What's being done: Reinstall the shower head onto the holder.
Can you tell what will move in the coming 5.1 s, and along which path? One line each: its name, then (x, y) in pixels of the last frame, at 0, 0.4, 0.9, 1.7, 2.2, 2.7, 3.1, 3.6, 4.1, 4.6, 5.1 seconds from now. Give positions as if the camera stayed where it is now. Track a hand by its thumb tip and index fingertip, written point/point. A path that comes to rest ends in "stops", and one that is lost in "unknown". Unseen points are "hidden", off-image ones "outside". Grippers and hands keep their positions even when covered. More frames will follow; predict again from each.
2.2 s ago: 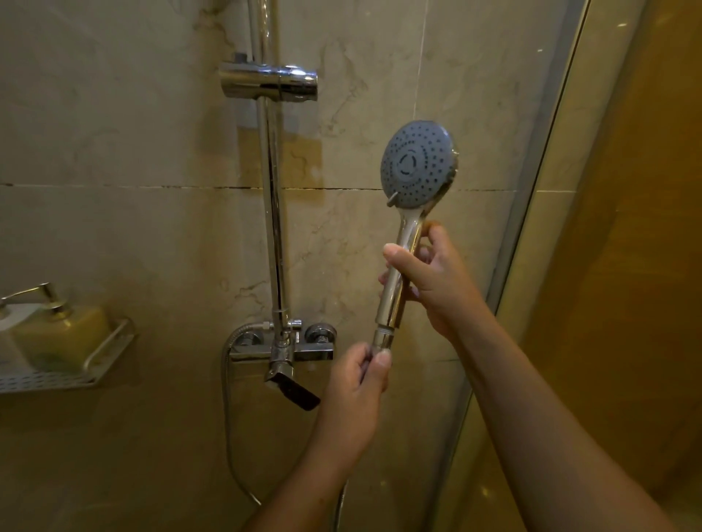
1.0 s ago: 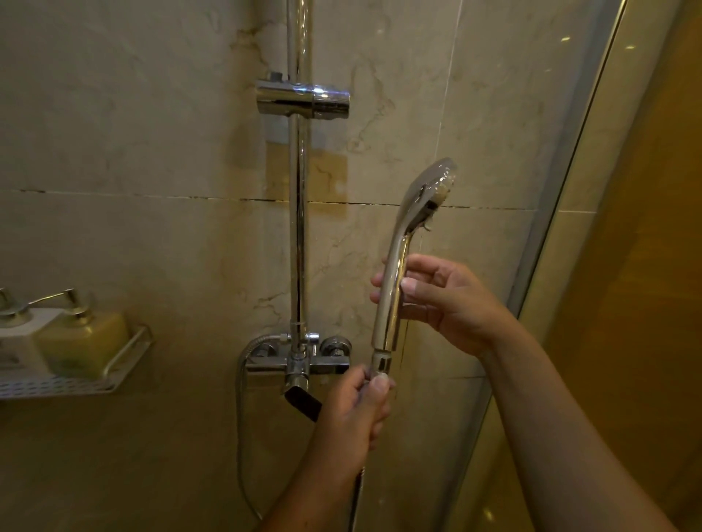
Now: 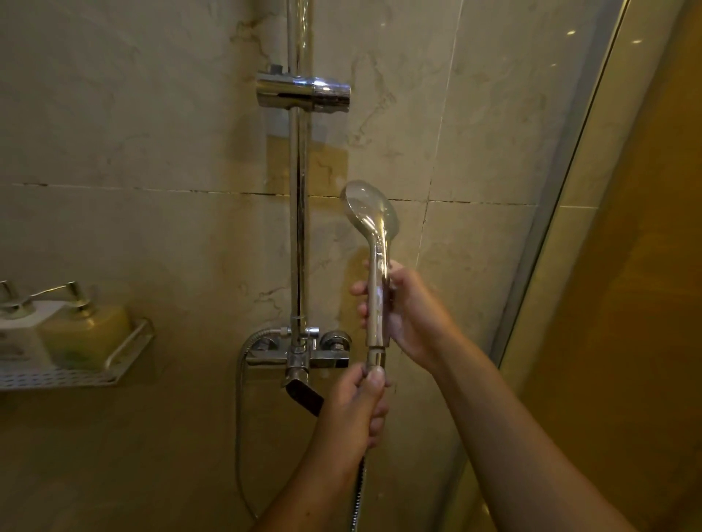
chrome handheld shower head: (378, 243) (411, 227) (401, 252) (422, 260) (395, 266) (391, 258) (390, 261) (418, 261) (418, 263) (406, 275) (400, 259)
flexible metal shower hose: (359, 494) (371, 492) (375, 509) (384, 516) (372, 517) (358, 515) (372, 521) (346, 527) (386, 531) outside (368, 530)
left hand: (385, 365)/(393, 383) (402, 378)/(408, 390) (406, 381)/(404, 402) (415, 398)/(419, 416) (405, 397)/(401, 418) (393, 393)/(395, 410) (388, 392)/(398, 413) (390, 391)/(394, 409) (414, 409)/(418, 426) (408, 414)/(414, 430) (397, 407)/(403, 420)
right hand: (380, 272)/(359, 267) (385, 282)/(381, 264) (362, 282)/(368, 283) (384, 290)/(367, 275) (362, 289)/(368, 301) (363, 293)/(386, 305) (399, 272)/(343, 280) (390, 278)/(392, 291) (392, 295)/(401, 293) (412, 279)/(358, 286) (409, 284)/(366, 282)

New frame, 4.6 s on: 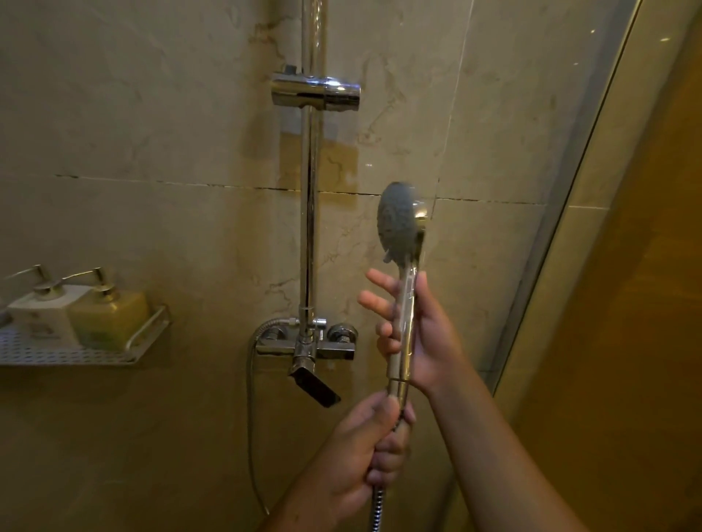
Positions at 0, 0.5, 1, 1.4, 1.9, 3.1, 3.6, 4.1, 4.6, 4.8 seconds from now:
chrome handheld shower head: (408, 268) (403, 252) (418, 255) (421, 258) (425, 244) (449, 281) (389, 310) (402, 374) (486, 393) (515, 394)
flexible metal shower hose: (377, 512) (363, 502) (361, 502) (375, 513) (378, 509) (396, 522) (316, 490) (310, 526) outside outside
left hand: (405, 398)/(411, 415) (395, 391)/(400, 404) (399, 390)/(402, 404) (412, 399)/(415, 414) (409, 392)/(416, 408) (431, 397)/(437, 431) (355, 416)/(366, 434) (289, 362)/(292, 375) (296, 360)/(314, 374) (294, 358)/(314, 375)
right hand: (415, 272)/(363, 278) (411, 276)/(370, 274) (404, 276)/(390, 287) (416, 269)/(370, 273) (437, 251)/(374, 264) (466, 277)/(423, 301) (417, 301)/(372, 321) (424, 364)/(386, 380) (491, 390)/(463, 411) (508, 387)/(493, 412)

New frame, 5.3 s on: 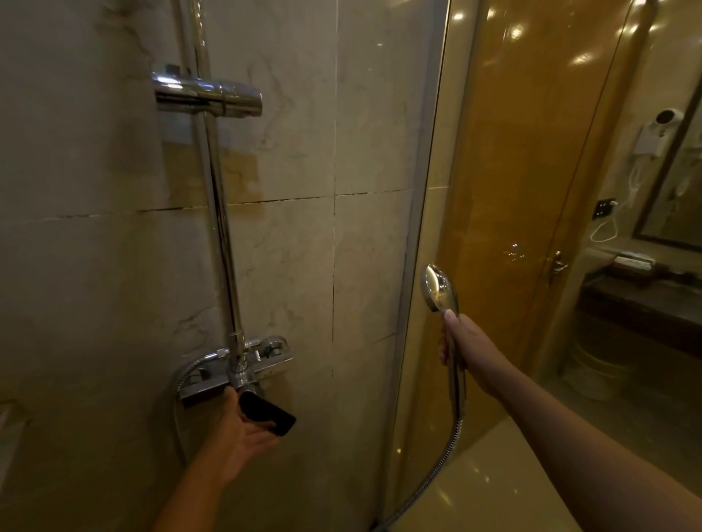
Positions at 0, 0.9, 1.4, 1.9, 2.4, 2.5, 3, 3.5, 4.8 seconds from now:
chrome handheld shower head: (449, 315) (459, 308) (459, 307) (461, 310) (462, 312) (461, 314) (462, 310) (462, 310) (455, 314)
flexible metal shower hose: (430, 479) (453, 468) (453, 464) (455, 468) (458, 471) (457, 472) (460, 469) (459, 468) (447, 470)
right hand: (443, 315)/(438, 336) (455, 310)/(450, 326) (454, 308)/(449, 321) (458, 310)/(453, 326) (459, 313)/(453, 328) (458, 313)/(452, 329) (459, 310)/(450, 324) (461, 310)/(451, 323) (452, 314)/(443, 326)

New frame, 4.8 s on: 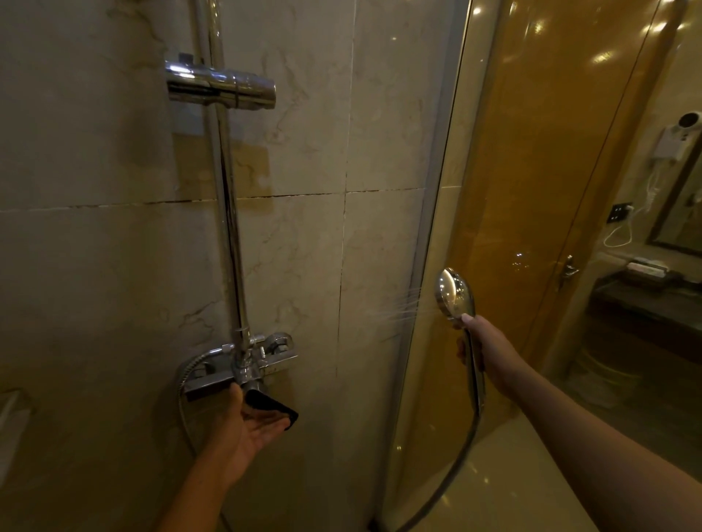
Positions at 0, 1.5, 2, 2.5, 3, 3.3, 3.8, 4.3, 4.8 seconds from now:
chrome handheld shower head: (465, 318) (345, 231) (330, 228) (297, 152) (289, 26) outside outside outside outside
flexible metal shower hose: (451, 477) (363, 376) (343, 367) (309, 322) (298, 249) (294, 220) (272, 150) (259, 177) (258, 225)
left hand: (243, 386)/(264, 402) (316, 332)/(305, 341) (340, 297)/(338, 288) (306, 232)/(307, 227) (293, 141)/(285, 135) (293, 133)/(297, 137) (277, 152)/(280, 151) (267, 217)/(271, 218) (267, 265)/(264, 265)
right hand: (462, 318)/(451, 330) (349, 213)/(339, 243) (328, 211)/(312, 237) (293, 216)/(291, 216) (277, 102)/(281, 108) (273, 27)/(277, 31) outside outside (248, 20)/(251, 27)

